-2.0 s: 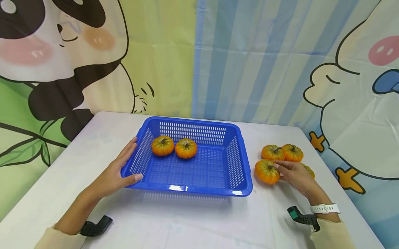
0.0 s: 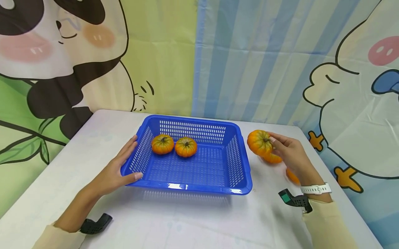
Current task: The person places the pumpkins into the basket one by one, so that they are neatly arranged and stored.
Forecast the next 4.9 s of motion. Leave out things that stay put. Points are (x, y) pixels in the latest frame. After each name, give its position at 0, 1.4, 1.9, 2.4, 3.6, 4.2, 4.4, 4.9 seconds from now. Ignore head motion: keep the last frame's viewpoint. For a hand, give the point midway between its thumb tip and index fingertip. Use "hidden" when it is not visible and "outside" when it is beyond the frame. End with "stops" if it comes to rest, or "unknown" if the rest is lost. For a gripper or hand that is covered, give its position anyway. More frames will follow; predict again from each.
small orange pumpkin: (260, 142) (224, 128) (215, 128) (209, 133) (208, 140) (209, 144) (209, 145) (210, 149)
right hand: (268, 136) (228, 120) (218, 120) (210, 125) (209, 131) (209, 136) (210, 137) (208, 140)

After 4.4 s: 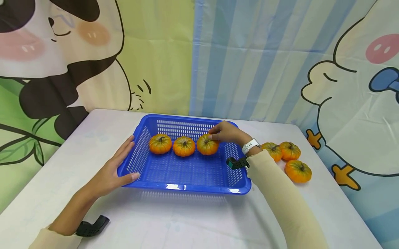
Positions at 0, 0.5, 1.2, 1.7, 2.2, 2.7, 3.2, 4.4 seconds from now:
right hand: (208, 136) (206, 139) (206, 135) (212, 130) (225, 128) (238, 128) (250, 133) (276, 139)

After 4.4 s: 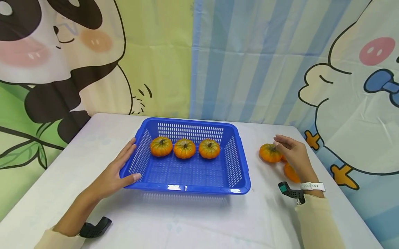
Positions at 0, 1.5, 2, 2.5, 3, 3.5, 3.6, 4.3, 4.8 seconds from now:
small orange pumpkin: (271, 153) (261, 151) (258, 152) (258, 151) (258, 149) (257, 145) (257, 144) (259, 139) (256, 136)
right hand: (274, 139) (264, 146) (262, 148) (262, 147) (262, 146) (262, 142) (262, 141) (265, 136) (262, 133)

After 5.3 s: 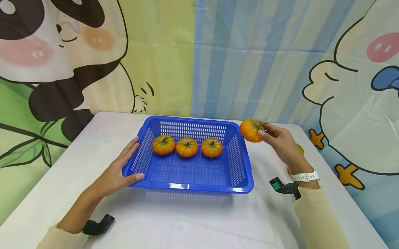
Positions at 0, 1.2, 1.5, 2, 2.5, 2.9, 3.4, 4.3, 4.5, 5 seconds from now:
small orange pumpkin: (252, 130) (221, 121) (213, 123) (200, 125) (186, 129) (176, 130) (164, 143) (159, 160) (159, 165) (160, 171)
right hand: (258, 127) (225, 117) (216, 117) (202, 119) (187, 123) (177, 125) (163, 138) (154, 156) (153, 159) (154, 166)

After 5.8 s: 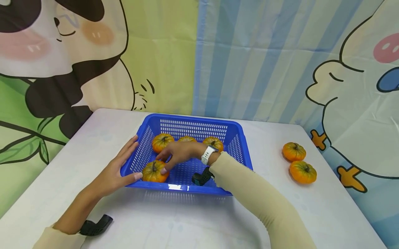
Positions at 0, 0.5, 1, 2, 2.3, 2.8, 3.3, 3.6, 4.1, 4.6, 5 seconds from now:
right hand: (156, 166) (158, 159) (167, 154) (197, 147) (210, 146) (232, 146) (258, 142) (275, 144) (299, 147) (317, 148) (322, 156)

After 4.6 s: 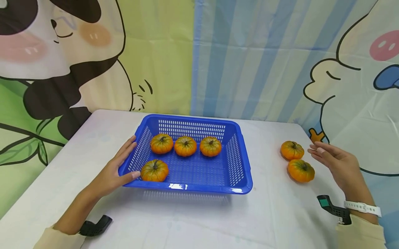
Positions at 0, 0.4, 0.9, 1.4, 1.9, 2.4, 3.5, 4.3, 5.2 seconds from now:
small orange pumpkin: (300, 171) (300, 171) (300, 171) (300, 174) (295, 172) (285, 164) (263, 150) (243, 145) (219, 140)
right hand: (315, 147) (320, 154) (310, 160) (304, 165) (302, 163) (293, 154) (270, 139) (249, 132) (223, 127)

